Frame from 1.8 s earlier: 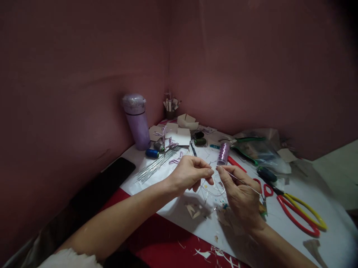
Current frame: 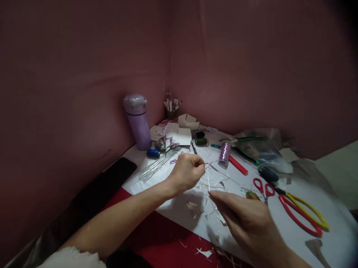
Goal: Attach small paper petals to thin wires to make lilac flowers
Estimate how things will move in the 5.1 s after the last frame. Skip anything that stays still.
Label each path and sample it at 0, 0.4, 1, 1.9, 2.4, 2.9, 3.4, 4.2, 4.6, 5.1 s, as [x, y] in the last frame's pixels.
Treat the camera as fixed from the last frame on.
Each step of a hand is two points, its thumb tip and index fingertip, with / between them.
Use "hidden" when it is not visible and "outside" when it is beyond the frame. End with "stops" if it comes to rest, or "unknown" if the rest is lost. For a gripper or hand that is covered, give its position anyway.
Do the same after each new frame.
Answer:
thin wire with lilac paper petal: [213, 167] [225, 178] [225, 184] [228, 180] [225, 187] [217, 173] [227, 179] [226, 190] [223, 184] [225, 183]
strand of lilac thread: [209, 182] [220, 168] [225, 169] [222, 177] [228, 171] [212, 182] [220, 171] [224, 173] [221, 171] [219, 171]
left hand: [203, 167]/[206, 173] [219, 177]/[219, 182] [215, 182]/[219, 188] [221, 180]/[222, 185] [210, 185]/[213, 193] [205, 172]/[208, 179] [217, 178]/[219, 183] [211, 183]/[213, 190] [228, 174]/[221, 177] [224, 178]/[217, 182]
right hand: [219, 201]/[209, 196] [220, 163]/[219, 168] [227, 161]/[226, 165] [220, 174]/[217, 180] [238, 165]/[231, 168] [225, 204]/[212, 198] [220, 168]/[218, 174] [225, 163]/[225, 169] [219, 169]/[217, 173] [217, 170]/[214, 172]

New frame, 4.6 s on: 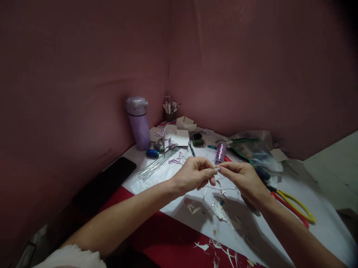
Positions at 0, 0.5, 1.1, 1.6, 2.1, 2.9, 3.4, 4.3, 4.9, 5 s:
thin wire with lilac paper petal: [219, 179] [220, 178] [212, 170] [221, 175] [212, 166] [219, 166] [211, 164] [223, 170] [219, 181] [215, 176]
strand of lilac thread: [217, 168] [215, 169] [203, 175] [216, 165] [203, 173] [215, 165] [208, 169] [217, 167] [215, 165] [216, 161]
left hand: [223, 170]/[217, 173] [219, 174]/[213, 178] [201, 166]/[204, 171] [217, 170]/[215, 175] [204, 161]/[208, 162] [212, 165]/[213, 166] [202, 164]/[207, 165] [219, 167]/[216, 170] [210, 174]/[217, 180] [203, 170]/[209, 175]
right hand: [216, 166]/[213, 171] [214, 167]/[211, 170] [205, 189]/[204, 194] [218, 160]/[215, 166] [205, 186]/[199, 183] [230, 162]/[221, 169] [213, 180]/[210, 182] [218, 165]/[215, 169] [215, 158]/[215, 162] [219, 158]/[218, 162]

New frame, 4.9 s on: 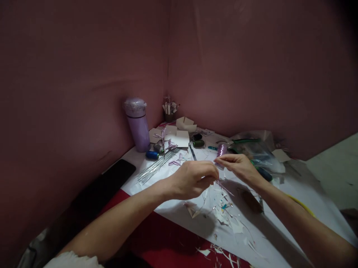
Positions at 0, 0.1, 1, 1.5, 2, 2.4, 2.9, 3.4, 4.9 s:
thin wire with lilac paper petal: [220, 185] [216, 179] [216, 160] [216, 162] [217, 168] [220, 171] [216, 165] [210, 164] [221, 174]
strand of lilac thread: [216, 167] [216, 163] [209, 163] [209, 165] [210, 168] [211, 172] [209, 167] [206, 169] [214, 166]
left hand: [211, 178]/[218, 183] [203, 173]/[210, 178] [209, 162]/[210, 165] [210, 161]/[207, 166] [212, 167]/[207, 172] [214, 172]/[209, 174] [212, 165]/[207, 169] [201, 164]/[204, 171] [214, 170]/[214, 173]
right hand: [216, 161]/[216, 164] [219, 160]/[219, 164] [213, 164]/[212, 149] [210, 167]/[209, 168] [211, 167]/[212, 168] [210, 170]/[212, 170] [211, 167]/[211, 169] [208, 174]/[206, 174] [213, 164]/[214, 167]

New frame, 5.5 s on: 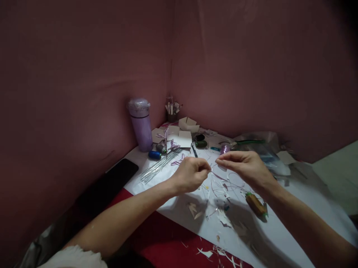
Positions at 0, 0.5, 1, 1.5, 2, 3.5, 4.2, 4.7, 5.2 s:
thin wire with lilac paper petal: [219, 176] [211, 166] [221, 171] [207, 169] [218, 169] [214, 169] [218, 173] [225, 181] [218, 181]
strand of lilac thread: [214, 165] [204, 174] [213, 169] [203, 169] [209, 174] [204, 174] [208, 178] [215, 173] [213, 170]
left hand: [207, 172]/[211, 175] [202, 166]/[206, 170] [214, 169]/[212, 171] [199, 167]/[204, 171] [212, 167]/[207, 168] [205, 170]/[204, 170] [210, 171]/[207, 172] [216, 177]/[213, 178] [208, 176]/[210, 178]
right hand: [216, 163]/[216, 164] [201, 181]/[199, 183] [214, 166]/[217, 170] [208, 171]/[205, 175] [206, 176]/[205, 180] [204, 179]/[200, 181] [207, 182]/[205, 187] [214, 170]/[215, 174] [216, 167]/[215, 171]

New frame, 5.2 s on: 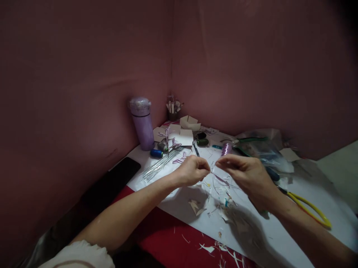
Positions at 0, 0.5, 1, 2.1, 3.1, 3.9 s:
thin wire with lilac paper petal: [219, 178] [218, 169] [219, 179] [221, 188] [218, 178] [220, 181]
strand of lilac thread: [214, 167] [208, 176] [214, 170] [212, 176] [211, 170] [212, 173]
left hand: [210, 173]/[211, 175] [212, 168]/[209, 169] [207, 173]/[209, 176] [212, 183]/[210, 182] [208, 174]/[209, 175] [213, 178]/[210, 178]
right hand: [217, 165]/[216, 168] [205, 182]/[205, 188] [215, 166]/[216, 171] [213, 174]/[213, 179] [212, 168]/[212, 173] [211, 170]/[212, 174]

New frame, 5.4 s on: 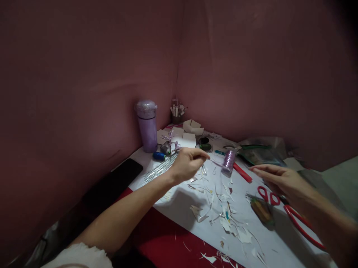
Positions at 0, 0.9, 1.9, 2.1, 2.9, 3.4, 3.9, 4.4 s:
thin wire with lilac paper petal: [218, 165] [222, 163] [223, 167] [223, 167] [224, 178] [215, 168] [224, 170] [228, 180]
strand of lilac thread: [232, 164] [212, 166] [213, 169] [212, 169] [219, 168] [212, 168] [213, 173] [218, 173]
left hand: [205, 160]/[210, 160] [211, 167]/[213, 165] [212, 168]/[211, 171] [212, 166]/[209, 170] [214, 175]/[212, 175] [206, 167]/[207, 171] [213, 169]/[210, 169] [219, 176]/[214, 176]
right hand: [254, 167]/[251, 169] [213, 166]/[214, 165] [214, 167]/[215, 168] [212, 168]/[212, 168] [222, 164]/[224, 165] [215, 172]/[213, 171] [213, 178]/[212, 177] [218, 169]/[219, 171]

